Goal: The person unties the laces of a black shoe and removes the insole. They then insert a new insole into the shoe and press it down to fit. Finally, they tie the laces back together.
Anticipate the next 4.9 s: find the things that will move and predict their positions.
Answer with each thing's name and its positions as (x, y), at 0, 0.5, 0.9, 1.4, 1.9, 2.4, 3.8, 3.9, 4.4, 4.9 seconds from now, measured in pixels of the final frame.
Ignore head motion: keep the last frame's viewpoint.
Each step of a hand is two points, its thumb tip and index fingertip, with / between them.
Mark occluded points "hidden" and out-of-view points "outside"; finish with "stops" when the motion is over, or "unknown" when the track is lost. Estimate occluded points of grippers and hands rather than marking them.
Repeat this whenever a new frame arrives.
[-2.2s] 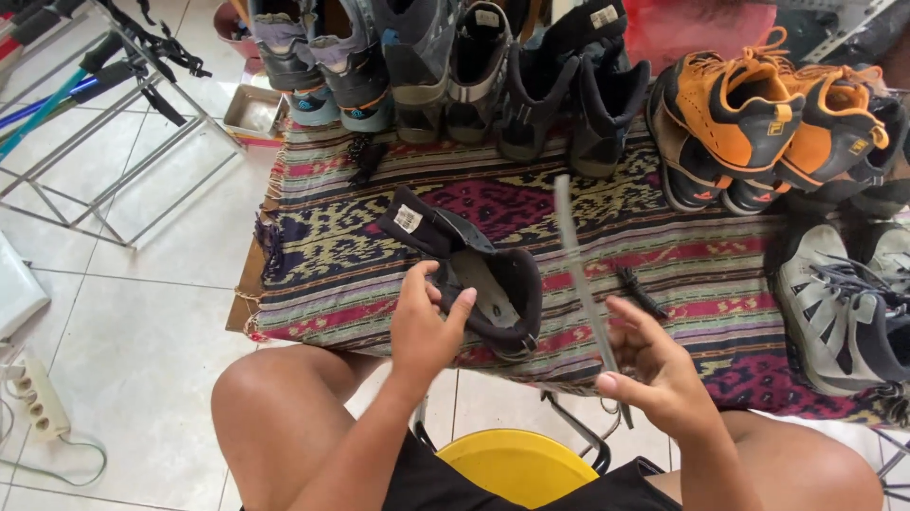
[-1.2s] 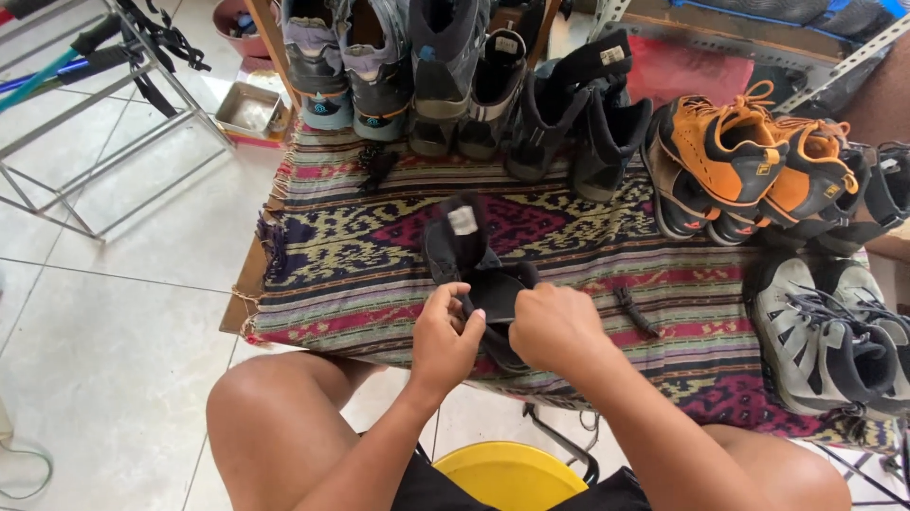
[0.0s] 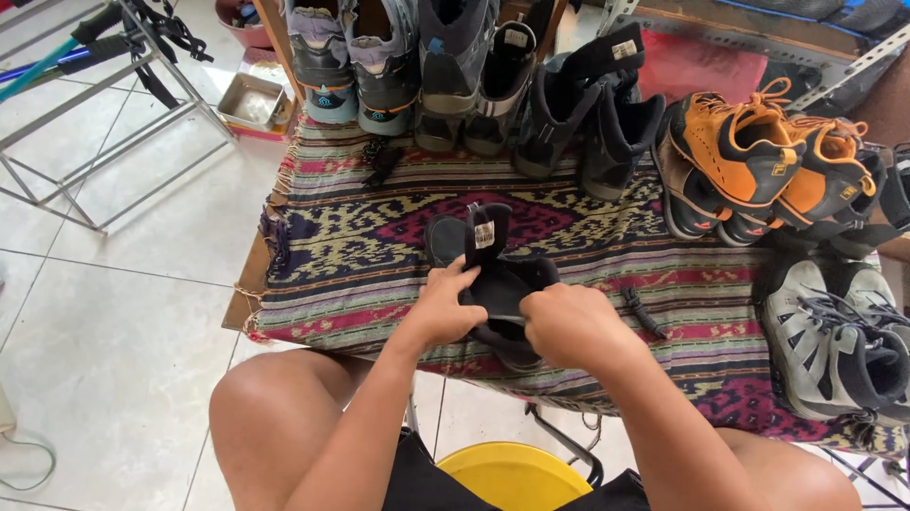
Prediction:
black hiking boot: (491, 284) (488, 280) (485, 276) (483, 280) (483, 278) (486, 274) (477, 281) (480, 279) (488, 280) (519, 290)
bundled black shoelace: (643, 312) (643, 312) (643, 312) (643, 312) (643, 312) (643, 312) (643, 312) (643, 312) (643, 312) (630, 299)
left hand: (476, 316)/(477, 267) (473, 321)/(472, 263) (470, 319)/(468, 260) (466, 307)/(452, 253) (496, 316)/(451, 273) (491, 324)/(462, 285) (482, 325)/(458, 284) (484, 323)/(459, 282) (474, 318)/(453, 282) (496, 311)/(500, 265)
right hand: (536, 323)/(541, 328) (503, 316)/(504, 319) (488, 304)/(493, 306) (507, 321)/(514, 329) (507, 313)/(512, 322) (491, 304)/(493, 313) (486, 303)/(495, 315) (484, 305)/(492, 313) (498, 323)/(501, 332) (615, 299)/(619, 282)

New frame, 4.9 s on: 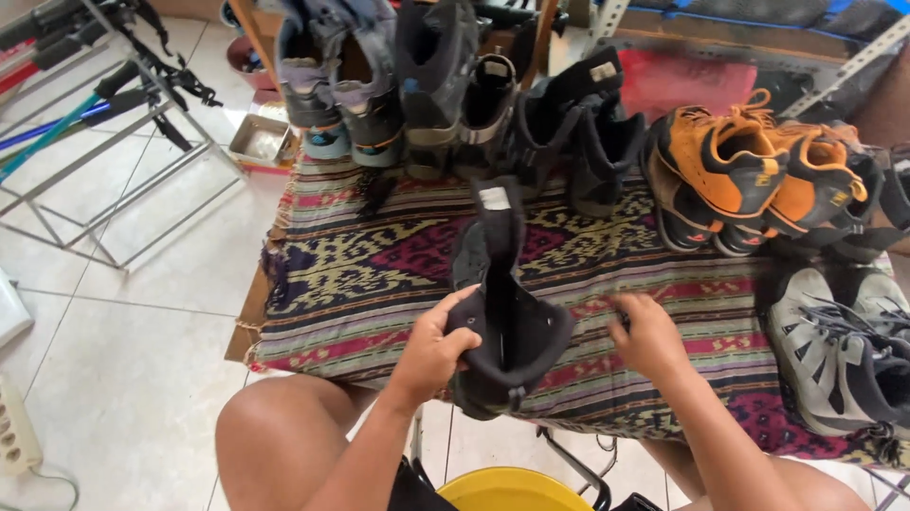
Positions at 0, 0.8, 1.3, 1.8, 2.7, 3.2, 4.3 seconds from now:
black hiking boot: (503, 315) (524, 292) (524, 292) (518, 311) (504, 313) (513, 321) (588, 351)
bundled black shoelace: (623, 318) (650, 330) (662, 335) (635, 312) hidden hidden hidden
left hand: (479, 338)/(484, 291) (622, 337)/(630, 305) (627, 343)/(623, 313) (502, 332)/(488, 301) (491, 337)/(479, 298) (499, 339)/(483, 299) (583, 399)/(569, 363)
right hand: (607, 319)/(611, 300) (630, 344)/(622, 321) (655, 347)/(646, 326) (643, 337)/(655, 327) (514, 315)/(518, 320) (505, 283)/(523, 239) (565, 393)/(558, 356)

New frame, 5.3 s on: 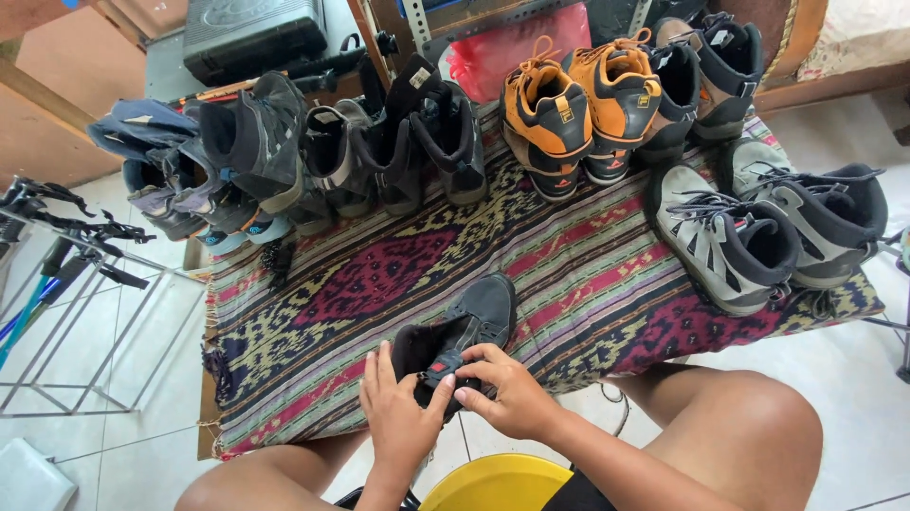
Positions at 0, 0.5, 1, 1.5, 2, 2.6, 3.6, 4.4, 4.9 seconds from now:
black hiking boot: (458, 341) (460, 340) (460, 339) (464, 337) (479, 348) (475, 351) (457, 319) (454, 293) (318, 96)
left hand: (447, 380)/(422, 379) (432, 380)/(427, 372) (434, 398)/(429, 376) (442, 369)/(438, 345) (462, 363)/(458, 344) (462, 361)/(458, 337) (446, 335)/(437, 317) (362, 327)/(332, 312) (365, 325)/(332, 310)
right hand: (458, 392)/(454, 375) (460, 390)/(463, 344) (445, 382)/(453, 347) (466, 377)/(466, 336) (484, 359)/(480, 325) (495, 336)/(495, 314) (449, 423)/(467, 338) (455, 350)/(469, 324) (302, 149)/(319, 122)

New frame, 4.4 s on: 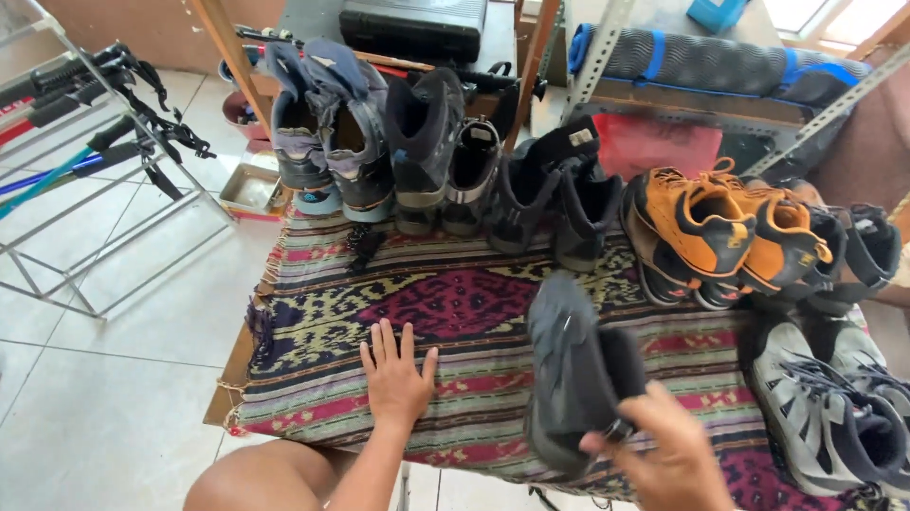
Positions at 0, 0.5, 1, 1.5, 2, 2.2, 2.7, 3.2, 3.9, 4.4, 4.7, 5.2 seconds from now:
black hiking boot: (580, 372) (516, 123) (487, 138) (482, 145) stops
light grey hiking shoe with dark laces: (822, 412) (822, 412) (822, 412) (822, 412) (822, 412) (822, 412) (822, 412) (822, 412) (822, 412) (792, 401) (764, 432) (534, 428)
left hand: (436, 354)/(408, 324) (438, 352)/(408, 323) (436, 350)/(406, 321) (435, 349)/(405, 321) (492, 374)/(459, 329) (515, 397)/(492, 355) (519, 395)/(496, 352) (518, 395)/(496, 353) (518, 395)/(495, 353) (518, 394)/(493, 353) (519, 394)/(492, 354) (550, 444)/(550, 434)
right hand: (586, 441)/(611, 420) (491, 169)/(521, 151) (469, 182)/(494, 117) (551, 405)/(550, 359) (598, 448)/(592, 404) (605, 453)/(600, 409) (701, 340)/(723, 302) (701, 249)/(743, 204) (801, 324)/(833, 308) (831, 407)/(838, 394) (802, 429)/(818, 409) (536, 437)/(554, 419)

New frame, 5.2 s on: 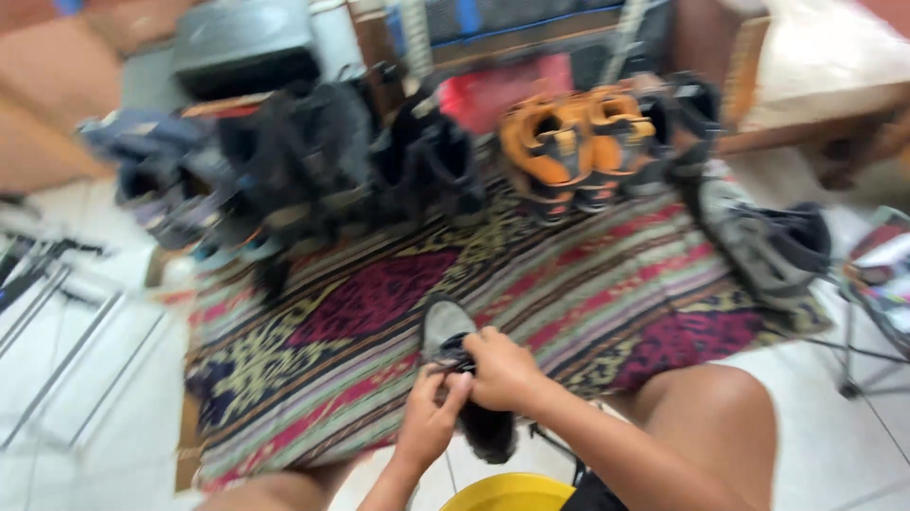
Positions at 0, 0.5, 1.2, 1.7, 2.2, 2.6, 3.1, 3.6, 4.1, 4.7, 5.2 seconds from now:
light grey hiking shoe with dark laces: (466, 375) (458, 384) (482, 385) (483, 389) (486, 396) (486, 397) (484, 396) (481, 387) (480, 384) stops
left hand: (467, 381)/(470, 373) (446, 367)/(453, 359) (492, 362)/(487, 346) (487, 356)/(485, 352) (494, 363)/(493, 365) (488, 364)/(491, 363) (482, 352)/(483, 352) (481, 351)/(481, 356) (480, 348)/(486, 353) (486, 350)/(493, 340) (479, 356)/(473, 338)
right hand: (458, 380)/(474, 359) (464, 361)/(462, 353) (502, 335)/(503, 345) (517, 327)/(520, 306) (500, 358)/(484, 330) (503, 362)/(488, 331) (501, 360)/(494, 335) (502, 356)/(500, 325) (500, 351)/(493, 338) (505, 327)/(501, 334) (502, 356)/(486, 348)

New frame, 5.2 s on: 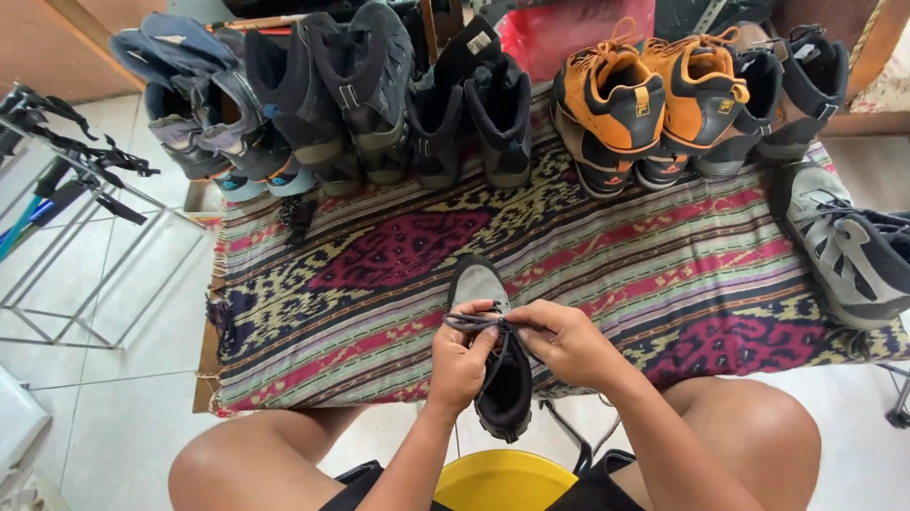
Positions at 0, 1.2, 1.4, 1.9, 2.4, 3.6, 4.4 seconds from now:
left hand: (496, 327)/(492, 307) (488, 339)/(500, 321) (464, 331)/(478, 305) (504, 334)/(504, 330) (497, 330)/(500, 333) (498, 327)/(498, 329) (495, 323)/(498, 326)
right hand: (520, 332)/(505, 320) (510, 333)/(517, 323) (511, 331)/(516, 322) (510, 332)/(516, 324) (514, 328)/(518, 315) (520, 318)/(512, 308) (579, 277)/(570, 285)

